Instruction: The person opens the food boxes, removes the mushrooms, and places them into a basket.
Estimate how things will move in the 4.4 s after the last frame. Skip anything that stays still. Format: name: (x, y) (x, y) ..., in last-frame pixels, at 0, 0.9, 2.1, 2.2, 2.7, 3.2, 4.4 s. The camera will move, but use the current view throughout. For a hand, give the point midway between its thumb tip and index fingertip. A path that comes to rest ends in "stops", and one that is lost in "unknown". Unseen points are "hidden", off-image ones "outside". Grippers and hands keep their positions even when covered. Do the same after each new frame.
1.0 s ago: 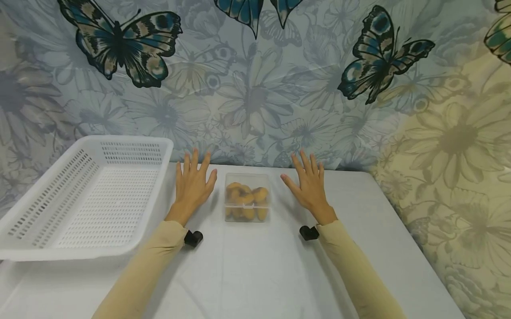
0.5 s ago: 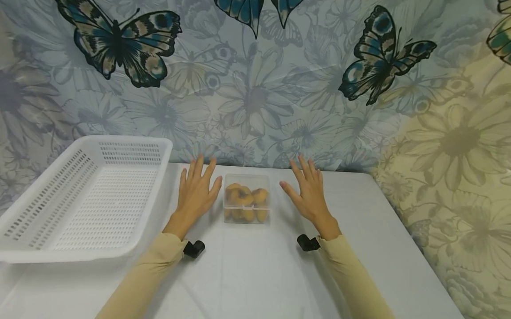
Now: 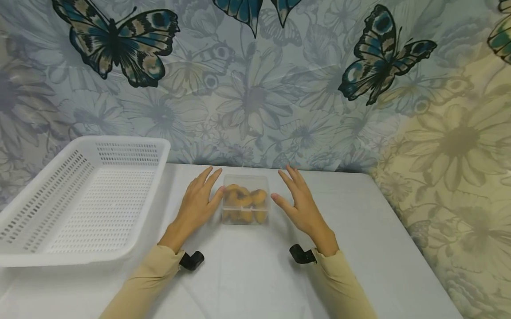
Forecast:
left hand: (228, 178) (252, 205) (254, 207) stops
right hand: (283, 183) (265, 200) unknown

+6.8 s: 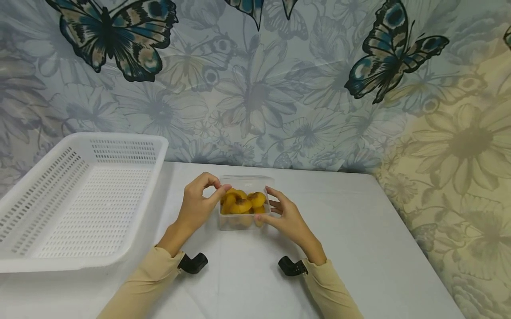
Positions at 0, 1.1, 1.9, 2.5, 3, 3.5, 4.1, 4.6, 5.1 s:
clear hinged plastic food box lid: (247, 181) (243, 160) stops
yellow mushroom with thick stem: (237, 206) (237, 206) (237, 206) (240, 205) (240, 207) (239, 206) (237, 203) (236, 199) (237, 194)
left hand: (230, 191) (235, 184) (252, 204) (253, 206) (248, 203) (247, 209) (242, 204) (241, 200) (240, 198)

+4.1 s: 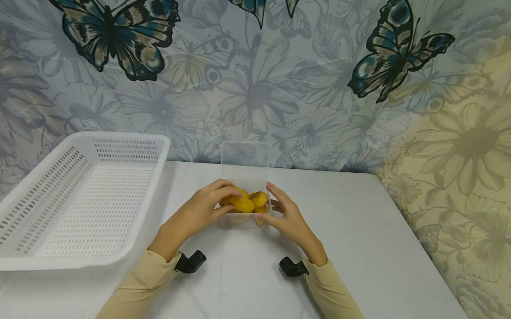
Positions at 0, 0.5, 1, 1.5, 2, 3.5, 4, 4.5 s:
yellow mushroom with thick stem: (239, 203) (238, 198) (239, 194) (233, 191) (202, 193) (113, 204) (114, 214) (114, 220)
left hand: (244, 204) (243, 200) (242, 198) (234, 195) (202, 197) (114, 205) (117, 215) (119, 221)

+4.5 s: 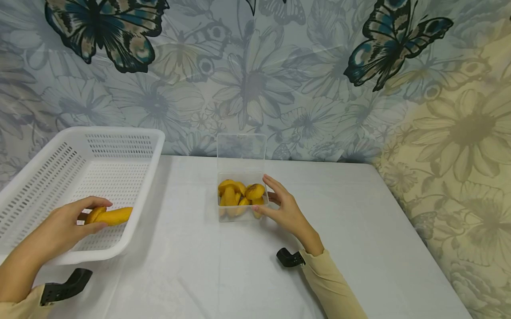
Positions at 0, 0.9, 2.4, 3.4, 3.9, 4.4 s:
yellow mushroom with thick stem: (109, 216) (105, 231) stops
left hand: (115, 217) (116, 211) (194, 195) (232, 189) (240, 187) (243, 190)

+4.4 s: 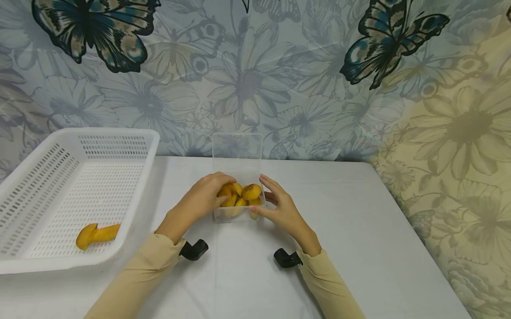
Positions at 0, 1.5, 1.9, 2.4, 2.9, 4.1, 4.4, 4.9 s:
yellow mushroom with tapered stem: (228, 196) (221, 194) (219, 192) (205, 192) (174, 187) (116, 188) (112, 194) (101, 203)
left hand: (239, 191) (225, 191) (224, 192) (211, 190) (179, 188) (118, 189) (113, 193) (105, 205)

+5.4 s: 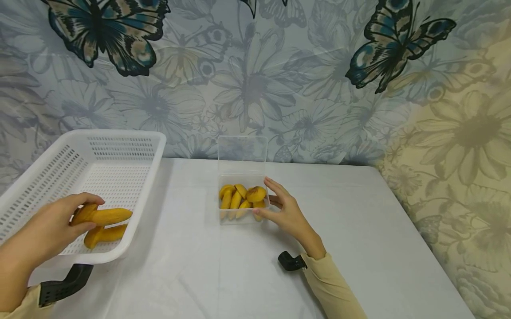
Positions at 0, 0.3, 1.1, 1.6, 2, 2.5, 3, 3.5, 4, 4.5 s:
yellow mushroom with tapered stem: (102, 215) (106, 217) (113, 211) stops
left hand: (104, 217) (111, 217) (122, 219) (149, 208) (180, 207) (205, 199) (229, 191) (249, 191) (259, 197) (264, 197)

